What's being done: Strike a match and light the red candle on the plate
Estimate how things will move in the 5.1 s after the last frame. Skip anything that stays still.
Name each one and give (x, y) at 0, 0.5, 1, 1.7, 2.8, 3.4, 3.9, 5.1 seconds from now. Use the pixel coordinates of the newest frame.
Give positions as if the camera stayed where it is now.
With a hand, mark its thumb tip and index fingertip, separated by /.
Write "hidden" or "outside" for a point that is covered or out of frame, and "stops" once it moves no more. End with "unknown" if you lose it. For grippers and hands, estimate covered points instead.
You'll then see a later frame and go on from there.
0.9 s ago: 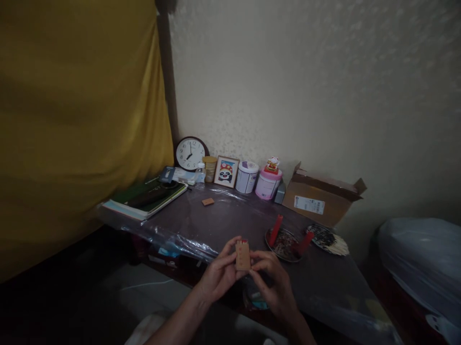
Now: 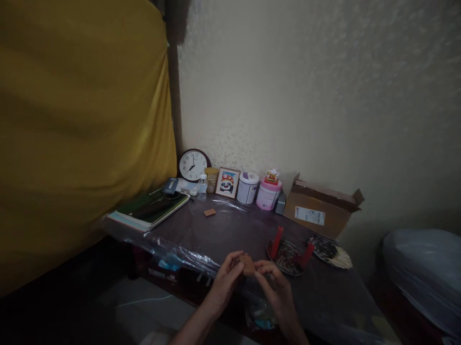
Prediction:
small brown matchbox: (247, 265) (248, 268) (252, 282) (252, 292) (251, 297) (252, 298) (251, 297) (247, 295)
wooden matchstick: hidden (260, 268) (269, 265) (259, 290) (258, 297) (259, 296) (258, 296) (277, 279)
left hand: (242, 264)/(243, 254) (246, 268)/(246, 261) (249, 288)/(250, 277) (244, 299)/(246, 289) (246, 304)/(247, 293) (246, 305)/(247, 293) (245, 304)/(247, 292) (239, 297)/(241, 287)
right hand: (256, 274)/(259, 277) (261, 269)/(265, 272) (269, 268)/(270, 261) (270, 304)/(264, 297) (269, 312)/(262, 303) (270, 311)/(262, 302) (271, 311)/(263, 303) (289, 284)/(284, 280)

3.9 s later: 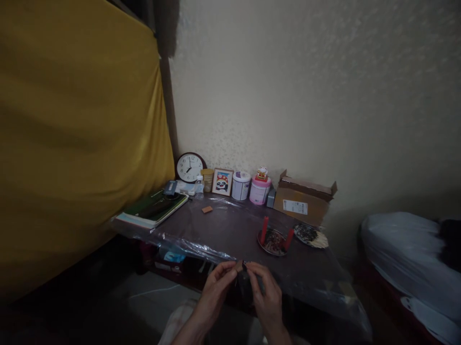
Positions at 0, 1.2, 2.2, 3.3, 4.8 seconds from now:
small brown matchbox: (239, 266) (236, 266) (226, 271) stops
wooden matchstick: (244, 265) (259, 254) (271, 248) (271, 244) (272, 240)
left hand: (234, 271)/(237, 264) (230, 267)/(232, 261) (220, 273)/(223, 267) (221, 275)/(223, 269) (223, 275)/(226, 270)
right hand: (253, 274)/(247, 269) (268, 257)/(265, 255) (279, 251)/(276, 250) (278, 247)/(276, 246) (279, 245)/(276, 244)

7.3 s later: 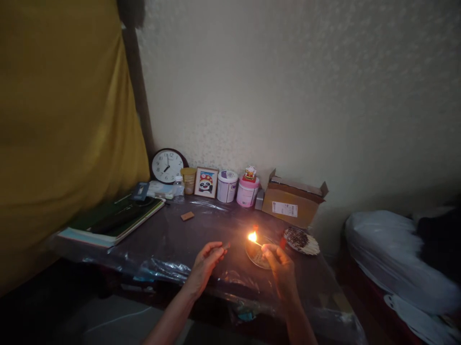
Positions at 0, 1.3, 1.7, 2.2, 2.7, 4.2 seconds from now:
wooden matchstick: (257, 243) (260, 222) (260, 222) (259, 222) stops
right hand: (264, 248)/(263, 248) (268, 226)/(266, 227) (268, 225)/(265, 227) (266, 225)/(264, 226) (267, 226)/(264, 227) (265, 227)/(262, 229)

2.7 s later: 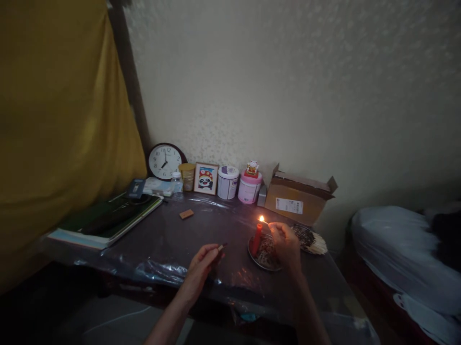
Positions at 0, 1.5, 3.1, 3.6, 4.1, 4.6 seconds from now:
small brown matchbox: (220, 249) (221, 249) (222, 249) (228, 260) (232, 281) (232, 286)
wooden matchstick: (265, 222) (264, 225) (304, 234) (301, 240) hidden hidden
left hand: (215, 250)/(220, 247) (215, 250)/(219, 248) (218, 251)/(222, 248) (223, 263)/(225, 256) (231, 288)/(232, 274) (231, 296)/(233, 276)
right hand: (273, 226)/(270, 227) (270, 227)/(267, 229) (315, 232)/(311, 234) (267, 263)/(262, 263) (236, 290)/(234, 279) (235, 297)/(234, 283)

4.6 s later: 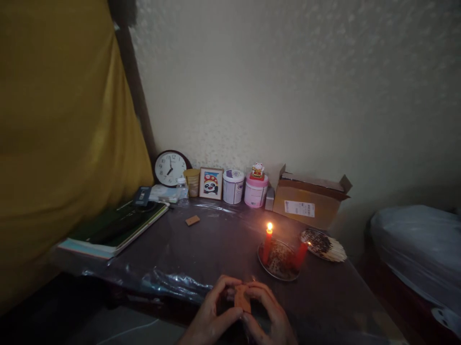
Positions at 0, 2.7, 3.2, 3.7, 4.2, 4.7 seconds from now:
small brown matchbox: (242, 299) hidden hidden (230, 285) (225, 287) (227, 280)

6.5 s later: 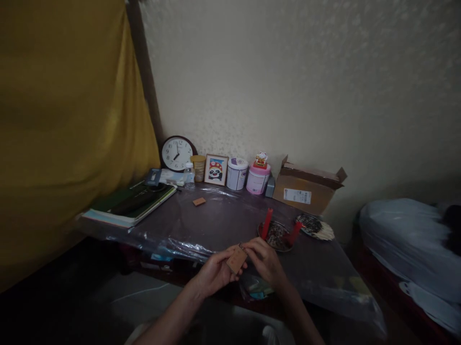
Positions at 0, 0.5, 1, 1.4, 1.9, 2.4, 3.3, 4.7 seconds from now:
small brown matchbox: (236, 260) (236, 264) (237, 268) (237, 270) (236, 271) (236, 263) (238, 259) (237, 254)
wooden matchstick: hidden hidden hidden hidden (245, 260) (247, 250) (254, 243) hidden
left hand: (233, 251)/(244, 250) (235, 255)/(245, 256) (235, 258)/(245, 257) (236, 260)/(245, 259) (236, 259)/(246, 255) (233, 255)/(244, 247) (233, 254)/(241, 241) (232, 249)/(237, 235)
right hand: (247, 249)/(241, 249) (247, 256)/(243, 257) (246, 258)/(243, 260) (247, 260)/(247, 265) (248, 260)/(248, 264) (254, 250)/(251, 253) (259, 241)/(258, 243) (241, 267)/(244, 238)

